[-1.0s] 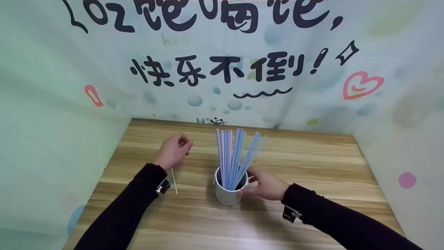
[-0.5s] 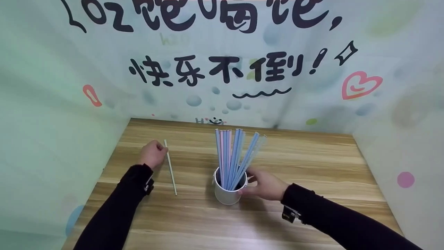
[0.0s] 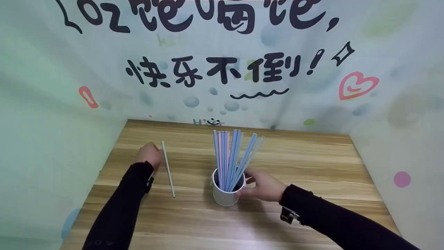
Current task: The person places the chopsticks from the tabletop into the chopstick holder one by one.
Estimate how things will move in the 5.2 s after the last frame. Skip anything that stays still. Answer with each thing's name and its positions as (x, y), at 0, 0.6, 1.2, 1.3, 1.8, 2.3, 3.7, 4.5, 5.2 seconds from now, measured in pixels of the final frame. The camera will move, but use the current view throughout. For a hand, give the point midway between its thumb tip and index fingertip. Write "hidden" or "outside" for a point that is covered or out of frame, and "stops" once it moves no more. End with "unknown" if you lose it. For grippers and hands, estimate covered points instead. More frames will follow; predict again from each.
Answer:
pale green chopstick: (169, 169) (169, 169) (169, 169) (169, 169) (167, 171) (162, 178) (179, 163) (181, 139) (192, 134)
left hand: (159, 147) (160, 145) (163, 143) (163, 143) (163, 146) (165, 148) (172, 130) (167, 105) (177, 99)

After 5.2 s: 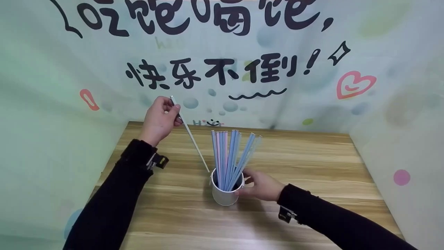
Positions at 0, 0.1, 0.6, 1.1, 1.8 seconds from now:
pale green chopstick: (190, 134) (192, 135) (201, 139) (208, 148) (212, 154)
left hand: (175, 101) (177, 101) (188, 105) (198, 114) (207, 129)

